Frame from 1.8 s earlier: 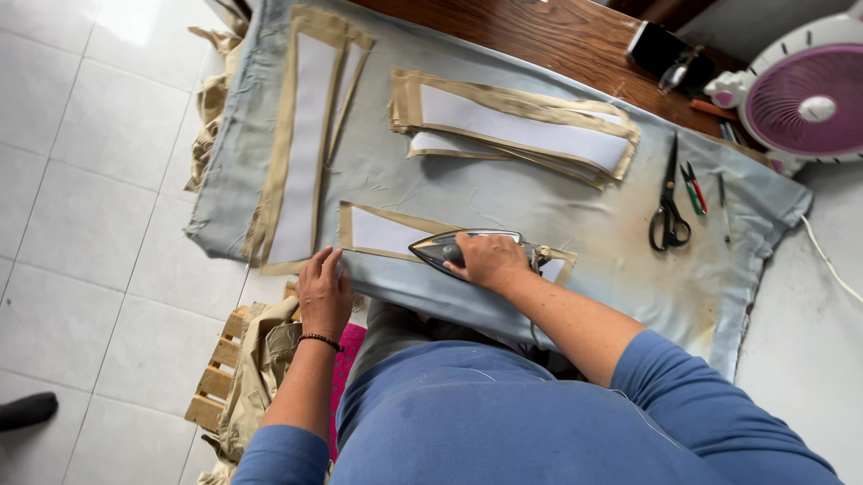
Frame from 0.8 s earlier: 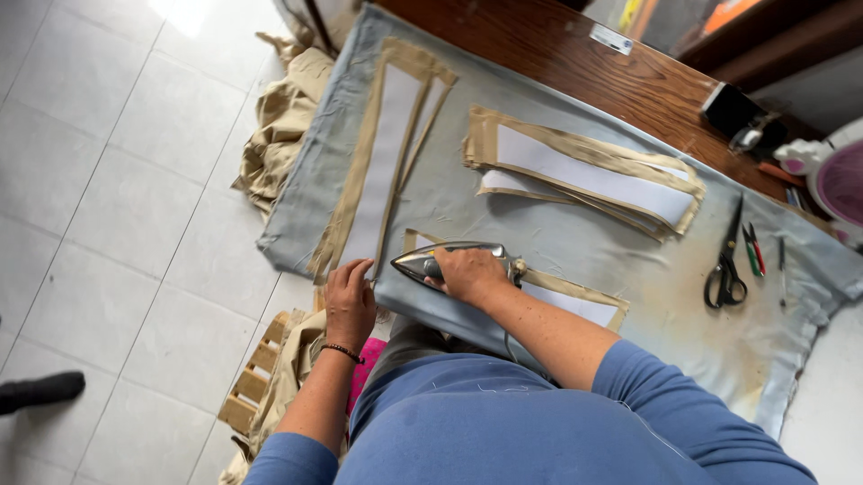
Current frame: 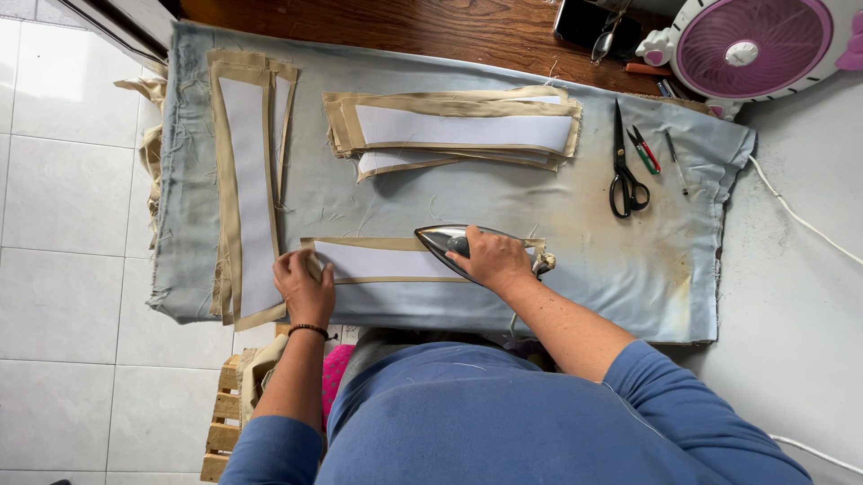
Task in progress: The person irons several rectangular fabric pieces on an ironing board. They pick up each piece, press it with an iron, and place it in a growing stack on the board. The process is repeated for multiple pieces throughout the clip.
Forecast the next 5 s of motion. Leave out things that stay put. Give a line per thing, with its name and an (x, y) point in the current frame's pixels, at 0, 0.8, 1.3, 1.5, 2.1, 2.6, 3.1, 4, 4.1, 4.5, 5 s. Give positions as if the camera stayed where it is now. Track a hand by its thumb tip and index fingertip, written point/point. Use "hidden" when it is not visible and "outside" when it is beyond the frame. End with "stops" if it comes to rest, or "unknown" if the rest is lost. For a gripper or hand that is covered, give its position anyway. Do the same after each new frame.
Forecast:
grey and chrome clothes iron: (472, 253) (581, 251) stops
tan fabric strip with white interfacing: (421, 263) (432, 262) (384, 267) (341, 253) (249, 187) (266, 199) (247, 190) stops
tan fabric strip with white interfacing: (460, 128) (460, 128) (460, 128) (460, 128) (460, 128) (460, 128) (451, 130) (450, 132) (450, 147) (423, 234) (427, 239)
left hand: (328, 269)/(310, 257) (349, 269)/(343, 249) (289, 288)/(288, 279) (244, 308)/(238, 303) (242, 309)/(239, 310) (236, 297)/(221, 302) (328, 147)/(332, 142) (374, 137)/(350, 131) (366, 144)/(358, 141) (326, 242)/(303, 235) (342, 249)/(304, 234)
right hand: (453, 256)/(478, 250) (569, 237)/(603, 220) (479, 254)/(475, 241) (426, 199)/(421, 190) (199, 48)/(165, 46) (341, 125)/(331, 113) (542, 137)/(556, 122) (532, 143)/(522, 118) (527, 155)/(516, 129) (500, 251)/(486, 227) (581, 235)/(598, 223)

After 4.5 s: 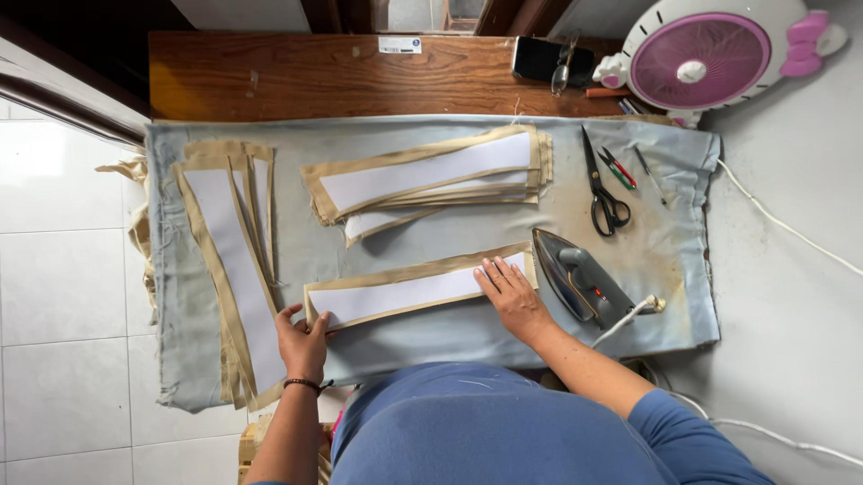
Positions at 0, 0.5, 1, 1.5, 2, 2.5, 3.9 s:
grey and chrome clothes iron: (580, 279) (575, 279) (522, 285) (458, 290) (417, 297) (372, 310) (337, 323)
tan fabric strip with white interfacing: (418, 290) (423, 295) (417, 300) (413, 300) stops
left hand: (325, 313)/(301, 309) (341, 318)/(302, 309) (323, 320)/(291, 315) (318, 326)/(289, 315) (316, 330)/(305, 305) (310, 338)/(278, 310) (268, 374)/(236, 362)
right hand: (495, 294)/(477, 274) (571, 268)/(584, 252) (507, 296)/(526, 278) (445, 302)/(460, 284) (401, 312)/(418, 292) (355, 321)/(373, 302) (325, 340)/(335, 317)

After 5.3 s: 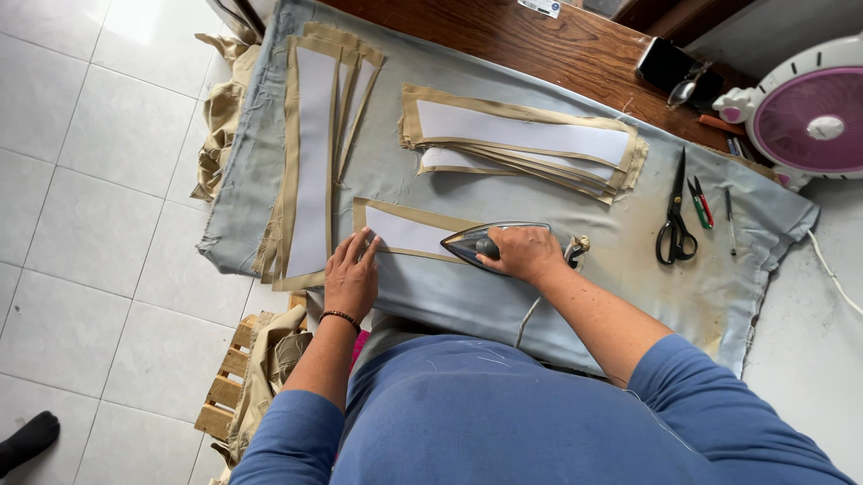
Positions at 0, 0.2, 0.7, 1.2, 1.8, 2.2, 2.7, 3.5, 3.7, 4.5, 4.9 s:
grey and chrome clothes iron: (500, 248) (515, 252) (554, 267) (559, 275) (587, 273) (538, 269) (436, 237) (438, 236) (500, 245) (640, 278) (640, 278)
left hand: (372, 267)/(377, 241) (373, 268)/(377, 241) (417, 272)/(411, 238) (399, 271)/(392, 241) (393, 272)/(388, 241) (378, 275)/(374, 253) (330, 291)/(332, 274) (344, 237)/(348, 218) (385, 227)/(376, 195) (373, 229)/(369, 205) (365, 229)/(359, 221)
right hand: (480, 261)/(502, 247) (496, 266)/(520, 252) (539, 279)/(563, 267) (543, 282)/(567, 274) (586, 249)/(610, 255) (525, 266)/(548, 262) (409, 242)/(431, 232) (406, 231)/(432, 226) (476, 230)/(505, 231) (571, 250)/(567, 232) (566, 241)/(570, 243)

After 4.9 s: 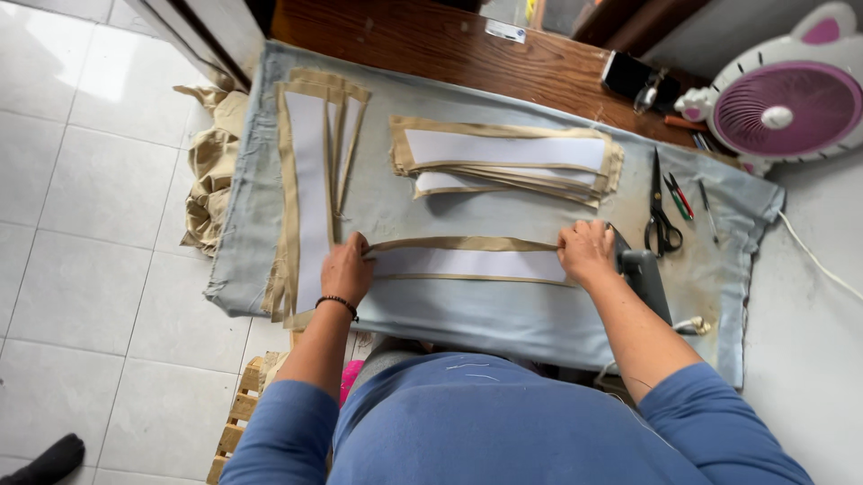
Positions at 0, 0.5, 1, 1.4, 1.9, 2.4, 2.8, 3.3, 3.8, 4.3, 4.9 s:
grey and chrome clothes iron: (638, 276) (638, 276) (638, 276) (638, 276) (638, 276) (638, 276) (638, 276) (638, 276) (630, 282) (557, 286) (492, 272)
tan fabric strip with white interfacing: (467, 260) (343, 230) (322, 204) (310, 196) stops
tan fabric strip with white interfacing: (503, 150) (503, 150) (503, 150) (503, 150) (504, 153) (502, 154) (504, 155) (474, 250) (480, 268) (474, 272) (470, 267)
left hand: (368, 260)/(362, 253) (295, 319)/(286, 315) (281, 310)/(254, 303) (322, 241)/(315, 225) (407, 166)/(398, 161) (415, 161)/(405, 164) (401, 165)/(395, 166) (366, 249)/(359, 251) (382, 269)/(363, 268) (377, 271)/(362, 272) (371, 273)/(362, 272)
right hand: (561, 250)/(564, 252) (379, 118)/(385, 126) (418, 148)/(424, 121) (486, 177)/(476, 167) (548, 191)/(551, 180) (595, 166)/(606, 169) (603, 170)/(610, 173) (570, 278)/(575, 271) (632, 272)/(664, 258) (545, 301)/(566, 285) (475, 282)/(493, 268)

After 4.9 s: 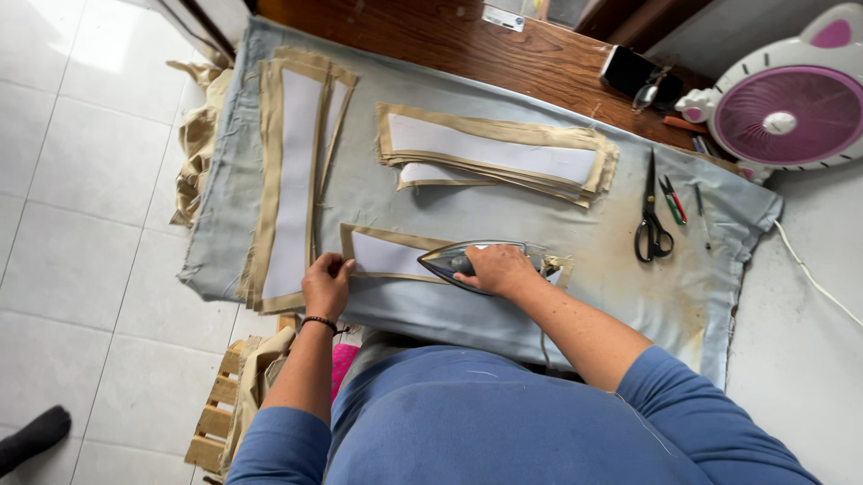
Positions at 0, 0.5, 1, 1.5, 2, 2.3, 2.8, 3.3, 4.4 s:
grey and chrome clothes iron: (477, 267) (399, 251) (381, 252) (378, 266) (442, 271) (502, 277) (542, 288) (566, 295) (468, 280)
left hand: (352, 262)/(343, 261) (344, 273)/(341, 270) (294, 275)/(276, 264) (289, 285)/(270, 274) (353, 289)/(357, 273) (362, 298)/(362, 274) (367, 298)/(365, 274) (368, 299)/(364, 274) (333, 360)/(327, 329)
right hand: (457, 277)/(477, 264) (372, 257)/(394, 245) (356, 264)/(378, 249) (358, 284)/(375, 265) (418, 287)/(444, 272) (480, 289)/(509, 277) (523, 301)/(550, 287) (552, 283)/(576, 285) (450, 280)/(473, 269)

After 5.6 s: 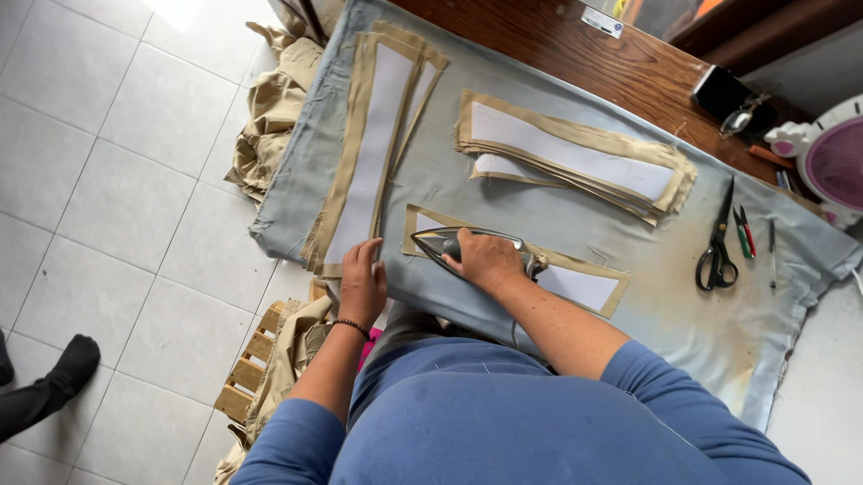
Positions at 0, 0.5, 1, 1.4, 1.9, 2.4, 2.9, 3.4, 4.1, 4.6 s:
grey and chrome clothes iron: (469, 255) (592, 278) (678, 314) (691, 304) (691, 304) hidden hidden hidden hidden hidden
tan fabric strip with white interfacing: (512, 263) (516, 260) (531, 266) (513, 263) (452, 228) (378, 158) (365, 160) (361, 149) stops
left hand: (378, 266)/(380, 240) (419, 238)/(398, 221) (444, 238)/(429, 241) (425, 237)/(425, 230) (352, 247)/(346, 242) (329, 263)/(322, 260) (331, 258)/(324, 259) (338, 227)/(325, 208) (458, 139)/(456, 132) (474, 129)/(464, 125)
right hand: (447, 258)/(469, 250) (579, 264)/(605, 269) (671, 292)/(705, 298) (610, 285)/(615, 262) (560, 213)/(559, 199) (422, 26)/(402, 37) (447, 75)/(437, 65) (627, 188)/(634, 178) (662, 195)/(678, 197) (664, 196)/(669, 197)

